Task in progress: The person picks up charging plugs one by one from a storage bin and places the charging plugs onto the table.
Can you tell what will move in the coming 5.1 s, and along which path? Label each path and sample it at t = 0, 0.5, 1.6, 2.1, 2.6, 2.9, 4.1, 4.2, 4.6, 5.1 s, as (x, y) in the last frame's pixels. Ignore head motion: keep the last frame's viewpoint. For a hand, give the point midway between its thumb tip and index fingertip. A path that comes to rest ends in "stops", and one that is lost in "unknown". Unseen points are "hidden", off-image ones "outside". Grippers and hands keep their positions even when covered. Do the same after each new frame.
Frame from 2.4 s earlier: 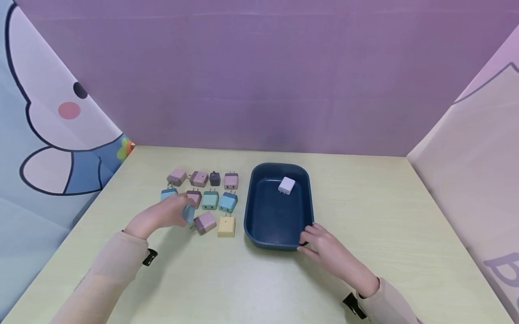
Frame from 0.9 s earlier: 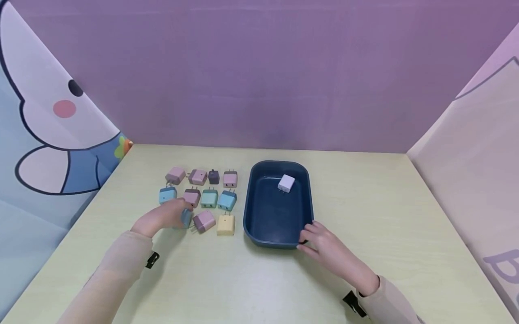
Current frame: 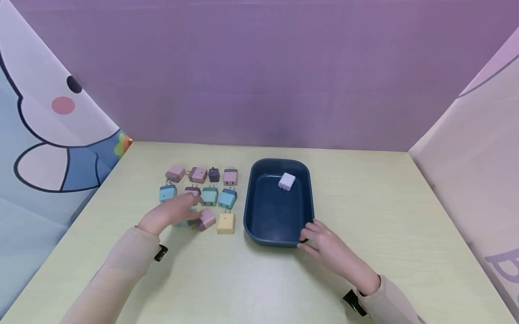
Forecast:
left hand: (201, 210) (222, 203) (263, 190) (281, 181) (292, 175) (296, 174) (296, 182) (296, 183) (292, 186) unknown

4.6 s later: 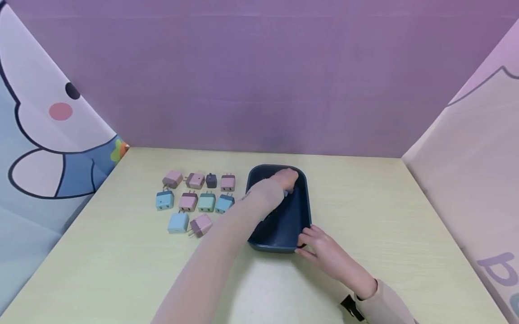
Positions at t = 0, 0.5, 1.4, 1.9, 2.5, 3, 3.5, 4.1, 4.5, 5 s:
pale lavender charging plug: (285, 193) (283, 193) (279, 193) (276, 194) (279, 198) (279, 201) (275, 201) (261, 200) (244, 197) (215, 193)

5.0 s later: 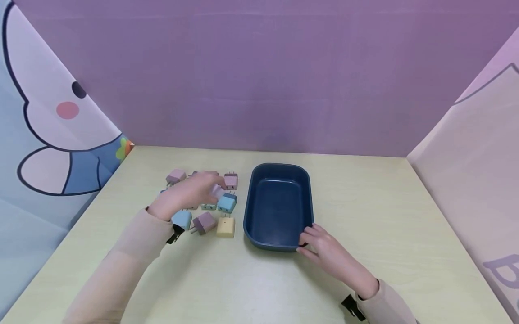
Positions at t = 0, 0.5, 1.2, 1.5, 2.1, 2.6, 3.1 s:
pale lavender charging plug: (217, 192) (197, 194) (180, 197) (173, 199) (166, 205) (165, 210) hidden
left hand: (218, 196) (199, 198) (181, 201) (175, 201) (169, 207) (169, 211) unknown

